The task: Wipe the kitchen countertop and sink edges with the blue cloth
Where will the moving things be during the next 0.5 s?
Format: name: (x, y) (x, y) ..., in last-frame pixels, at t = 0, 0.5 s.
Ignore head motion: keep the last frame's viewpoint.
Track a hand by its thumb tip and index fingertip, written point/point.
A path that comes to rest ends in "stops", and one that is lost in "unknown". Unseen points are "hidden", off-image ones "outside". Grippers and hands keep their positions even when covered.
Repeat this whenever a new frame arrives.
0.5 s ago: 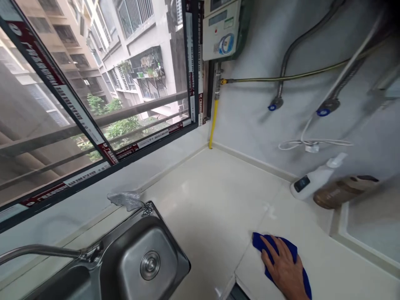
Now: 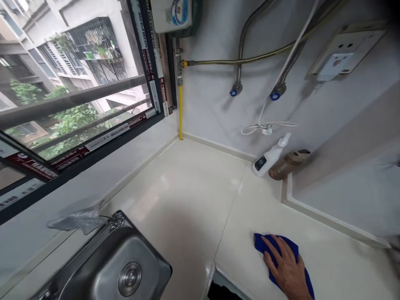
blue cloth: (283, 262) (270, 233)
right hand: (269, 256)/(264, 240) (258, 226)/(258, 212)

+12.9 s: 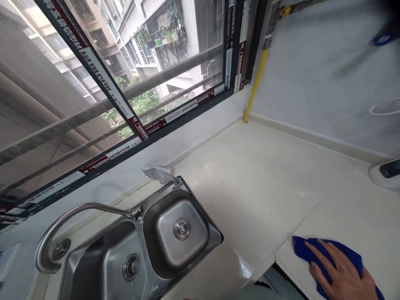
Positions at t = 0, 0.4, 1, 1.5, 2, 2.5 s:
blue cloth: hidden (323, 249) (282, 188) (236, 171) (242, 213) outside

